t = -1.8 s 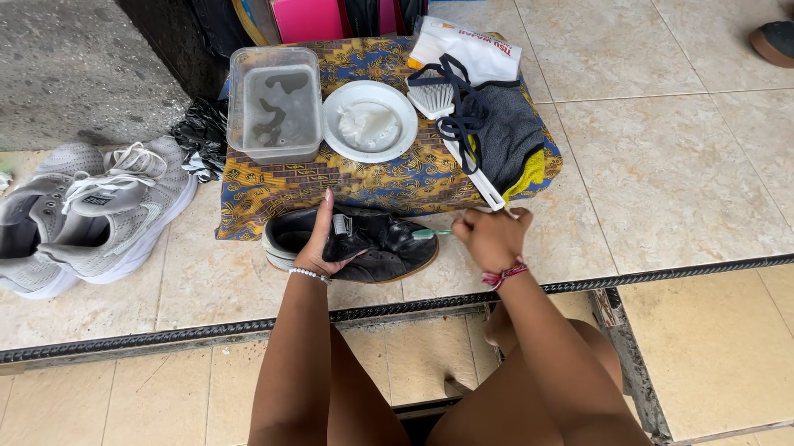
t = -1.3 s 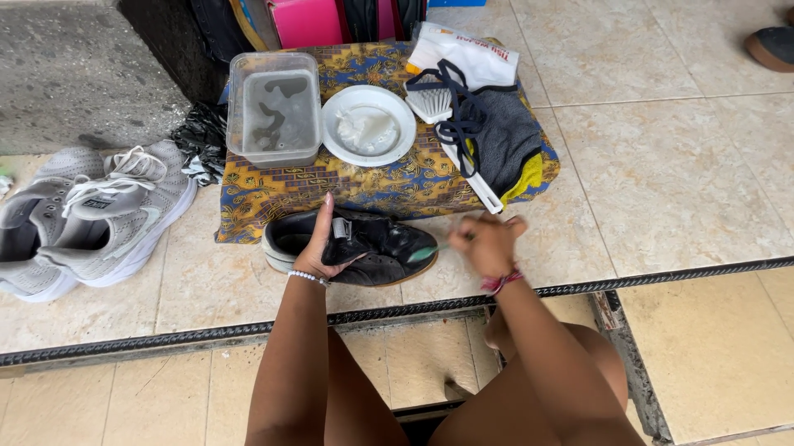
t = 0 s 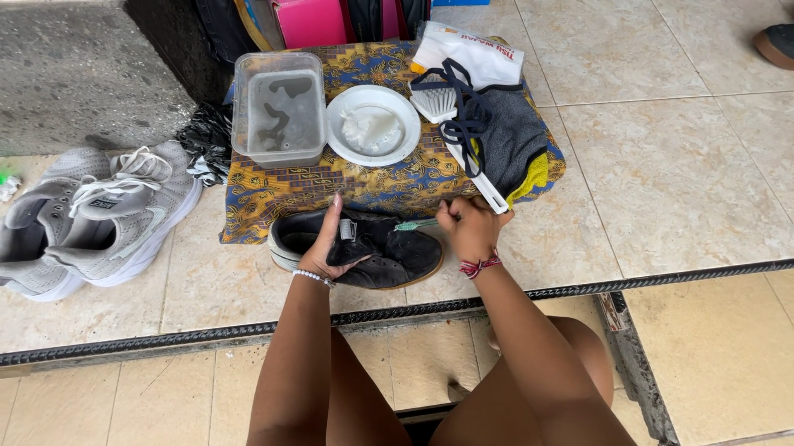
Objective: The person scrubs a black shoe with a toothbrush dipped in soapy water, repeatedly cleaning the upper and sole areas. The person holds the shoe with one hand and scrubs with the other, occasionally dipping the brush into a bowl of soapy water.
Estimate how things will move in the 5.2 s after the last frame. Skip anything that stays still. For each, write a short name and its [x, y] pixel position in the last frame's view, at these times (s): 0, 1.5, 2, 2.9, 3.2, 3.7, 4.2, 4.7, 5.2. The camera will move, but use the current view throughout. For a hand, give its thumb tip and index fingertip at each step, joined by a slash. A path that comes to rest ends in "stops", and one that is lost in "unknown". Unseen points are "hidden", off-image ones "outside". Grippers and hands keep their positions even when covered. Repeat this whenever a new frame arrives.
green toothbrush: [437, 222] [451, 252] [341, 126] [444, 240] [451, 232] [441, 248] [446, 245] [470, 227] [442, 244]
right hand: [440, 204]/[454, 217] [453, 249]/[466, 263] [365, 129]/[354, 126] [451, 232]/[466, 250] [456, 227]/[461, 226] [432, 239]/[446, 247] [441, 232]/[452, 241] [473, 209]/[481, 222] [437, 226]/[449, 241]

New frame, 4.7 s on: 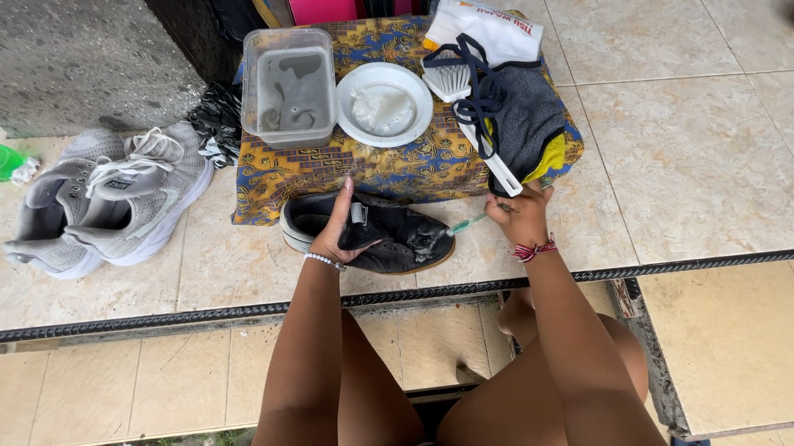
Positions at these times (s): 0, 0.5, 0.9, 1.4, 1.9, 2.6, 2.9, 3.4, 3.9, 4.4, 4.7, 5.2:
green toothbrush: [484, 216] [455, 233] [481, 219] [463, 219] [434, 241] [452, 217] [455, 217] [462, 215] [462, 212] [465, 207] [436, 238] [458, 217]
left hand: [336, 177]/[385, 202] [341, 179]/[383, 204] [337, 180]/[382, 203] [340, 179]/[379, 201] [345, 175]/[381, 197] [345, 179]/[374, 195] [343, 178]/[379, 196] [406, 194]/[381, 238] [403, 240]/[389, 232] [390, 212]/[391, 230] [385, 210]/[382, 200] [405, 226]/[387, 219]
right hand: [487, 196]/[495, 210] [449, 214]/[462, 230] [477, 205]/[482, 216] [465, 202]/[472, 218] [425, 222]/[437, 239] [458, 197]/[463, 214] [461, 198]/[467, 214] [466, 196]/[472, 212] [468, 195]/[473, 211] [472, 193]/[476, 212] [436, 217]/[446, 235] [471, 197]/[472, 224]

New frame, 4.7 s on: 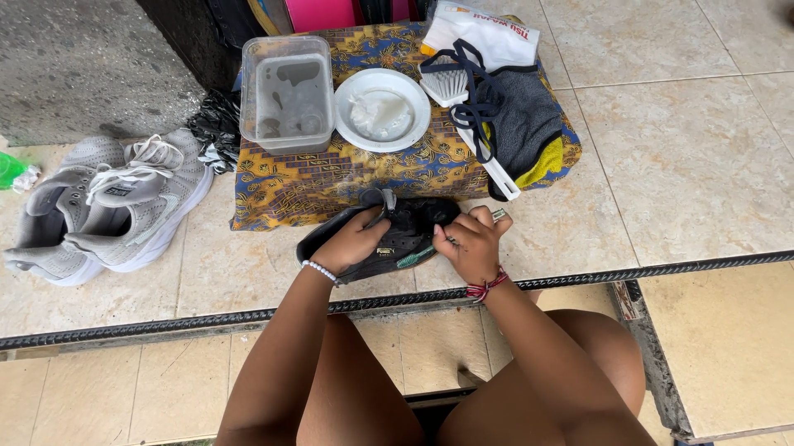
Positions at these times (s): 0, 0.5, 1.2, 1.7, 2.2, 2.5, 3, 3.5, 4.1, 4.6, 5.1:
green toothbrush: [439, 245] [461, 223] [433, 243] [454, 224] [432, 247] [451, 228] [445, 228] [415, 254] [430, 224] [411, 125] [397, 135]
left hand: [387, 218]/[384, 207] [407, 234]/[390, 227] [418, 238]/[393, 222] [414, 230]/[392, 222] [417, 228]/[393, 221] [407, 232]/[390, 220] [407, 231]/[394, 217] [410, 228]/[400, 217] [414, 229]/[402, 216] [418, 229]/[407, 214] [416, 227]/[408, 210]
right hand: [439, 224]/[448, 242] [473, 204]/[475, 230] [434, 223]/[441, 240] [464, 205]/[467, 224] [430, 225]/[438, 243] [454, 209]/[463, 226] [451, 208]/[459, 223] [416, 233]/[426, 248] [447, 247]/[440, 234] [434, 138]/[425, 126] [421, 149]/[409, 137]

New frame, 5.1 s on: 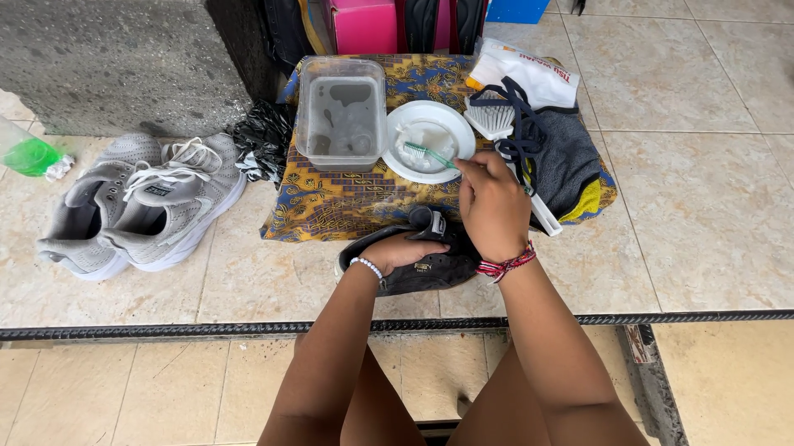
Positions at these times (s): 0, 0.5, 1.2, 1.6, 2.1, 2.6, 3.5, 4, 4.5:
green toothbrush: [447, 161] [451, 163] [412, 145] [380, 139] [425, 183] [472, 259] [464, 269] [453, 265] [452, 265]
left hand: [453, 251]/[440, 233] [451, 251]/[437, 232] [454, 252]/[441, 235] [456, 254]/[443, 236] [447, 252]/[435, 238] [435, 250]/[426, 235] [436, 258]/[411, 237] [435, 246]/[421, 229] [438, 246]/[420, 234]
right hand: [470, 177]/[458, 164] [477, 174]/[466, 164] [445, 152]/[429, 140] [396, 142]/[382, 136] [442, 205]/[438, 183] [491, 267]/[481, 254] [466, 271]/[476, 265] [451, 264]/[462, 259] [448, 265]/[459, 262]

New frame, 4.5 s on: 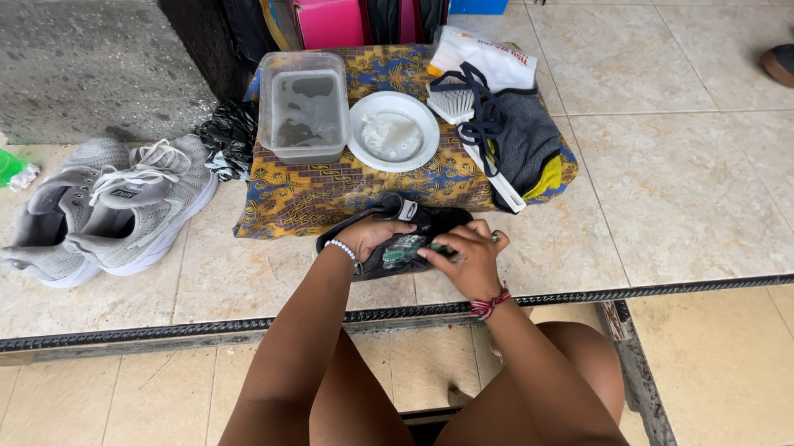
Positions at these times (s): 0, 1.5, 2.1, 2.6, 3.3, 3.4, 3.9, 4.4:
black sneaker: [395, 239] [397, 243] [399, 243] [399, 240] [409, 243] stops
green toothbrush: [428, 249] [463, 247] [459, 255] [478, 233] [430, 257] [430, 254] [469, 230] [429, 253]
left hand: [416, 234]/[400, 224] [412, 237]/[393, 223] [417, 241]/[397, 227] [422, 230]/[406, 226] [410, 232]/[407, 253] [407, 233]/[410, 248] [407, 232]/[409, 228] [415, 229]/[412, 224]
right hand: [424, 249]/[435, 246] [481, 228]/[484, 243] [453, 241]/[471, 250] [479, 220]/[493, 232] [425, 239]/[439, 251] [430, 235]/[440, 247] [475, 212]/[481, 228] [431, 233]/[440, 250]

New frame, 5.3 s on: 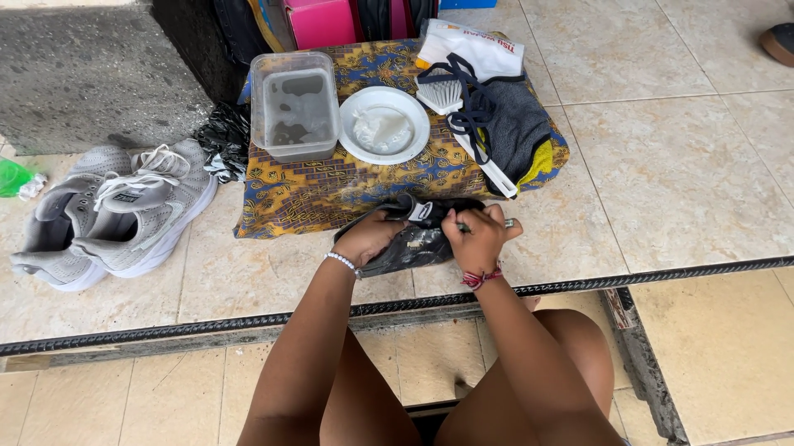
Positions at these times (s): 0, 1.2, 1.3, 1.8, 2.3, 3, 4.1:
green toothbrush: [458, 228] [456, 228] [424, 251] [472, 223] [457, 246] [473, 238] [421, 248]
right hand: [453, 213]/[457, 231] [462, 212]/[468, 226] [421, 234]/[434, 248] [479, 212]/[490, 222] [457, 227]/[470, 237] [474, 222]/[487, 231] [428, 227]/[437, 239]

